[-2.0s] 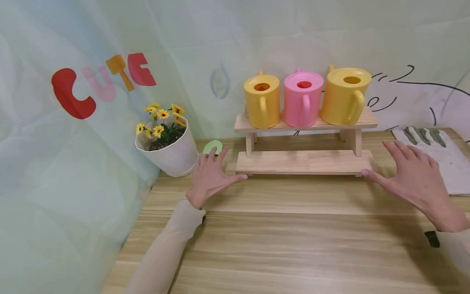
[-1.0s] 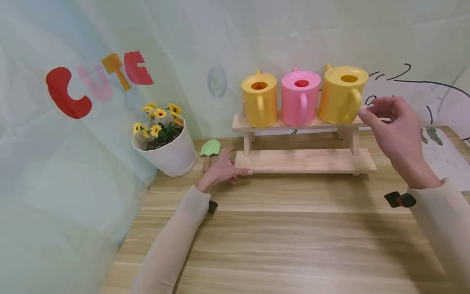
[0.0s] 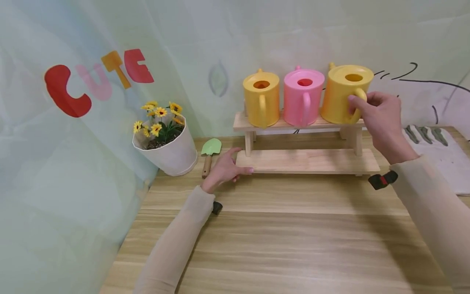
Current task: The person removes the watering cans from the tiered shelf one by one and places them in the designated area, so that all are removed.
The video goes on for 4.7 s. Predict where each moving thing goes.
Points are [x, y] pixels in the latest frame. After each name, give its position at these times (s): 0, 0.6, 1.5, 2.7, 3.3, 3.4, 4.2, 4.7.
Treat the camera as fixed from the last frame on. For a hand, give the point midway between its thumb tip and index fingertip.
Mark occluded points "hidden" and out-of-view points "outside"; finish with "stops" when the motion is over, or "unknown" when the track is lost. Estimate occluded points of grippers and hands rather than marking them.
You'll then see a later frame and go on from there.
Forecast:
large yellow watering can: [347, 94] [346, 94] [346, 93] [365, 100] [376, 115] [378, 118] [377, 152] [373, 172]
right hand: [339, 99] [333, 98] [341, 101] [366, 116] [380, 131] [383, 136] [382, 173] [377, 191]

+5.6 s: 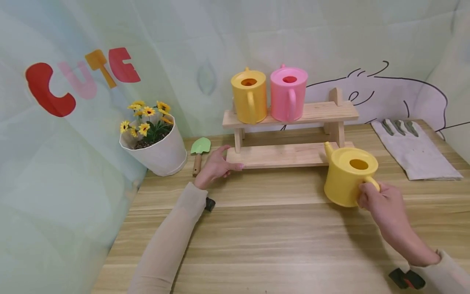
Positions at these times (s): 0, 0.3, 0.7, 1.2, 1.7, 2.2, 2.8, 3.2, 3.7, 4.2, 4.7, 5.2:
large yellow watering can: [350, 176] [349, 179] [352, 180] [353, 182] [354, 183] [354, 183] [351, 186] stops
right hand: [350, 192] [349, 195] [351, 197] [353, 203] [346, 204] [348, 200] [361, 197] [370, 189] [369, 170] [349, 144] [315, 121] [294, 109]

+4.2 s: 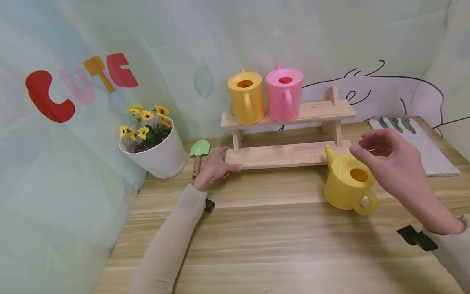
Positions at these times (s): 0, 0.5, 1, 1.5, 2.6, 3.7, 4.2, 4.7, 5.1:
pink watering can: [284, 95] [284, 95] [284, 95] [284, 95] [285, 95] [286, 95] [286, 96] [288, 98] [292, 102]
right hand: [346, 143] [311, 121] [290, 109] [278, 105] [268, 103] [273, 103] [276, 104] [279, 108] [283, 112]

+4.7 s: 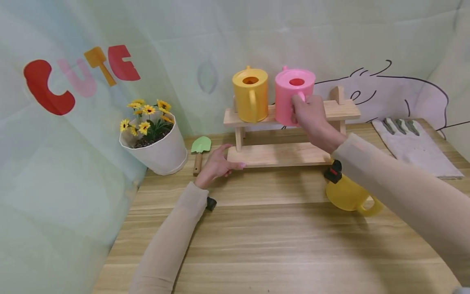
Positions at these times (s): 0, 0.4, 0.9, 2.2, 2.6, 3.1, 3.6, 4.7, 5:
pink watering can: [294, 96] [298, 100] [301, 108] [309, 148] [312, 158] [313, 171] [311, 178] [310, 183] [310, 183]
right hand: [285, 106] [290, 110] [295, 121] [303, 163] [306, 174] [305, 186] [302, 195] [299, 204] [296, 205]

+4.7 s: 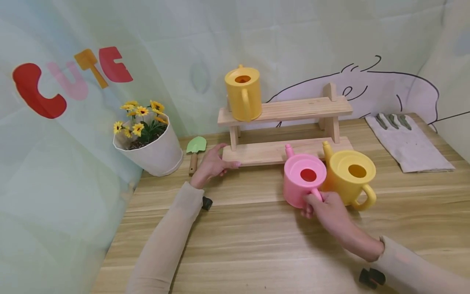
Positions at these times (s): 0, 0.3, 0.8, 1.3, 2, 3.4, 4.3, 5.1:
right hand: [294, 201] [291, 202] [296, 202] [307, 202] [312, 176] [256, 117] [235, 107] [229, 106]

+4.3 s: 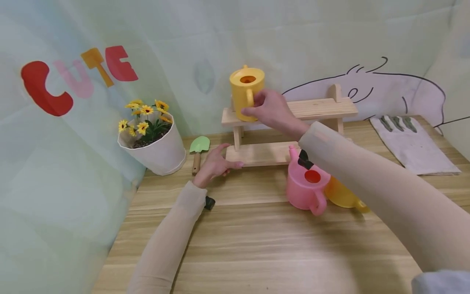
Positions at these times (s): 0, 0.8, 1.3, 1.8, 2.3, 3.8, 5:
small yellow watering can: [248, 94] [248, 94] [248, 94] [248, 95] [249, 96] [251, 130] [260, 174]
right hand: [239, 107] [233, 106] [233, 100] [238, 103] [240, 105] [247, 149] [256, 196]

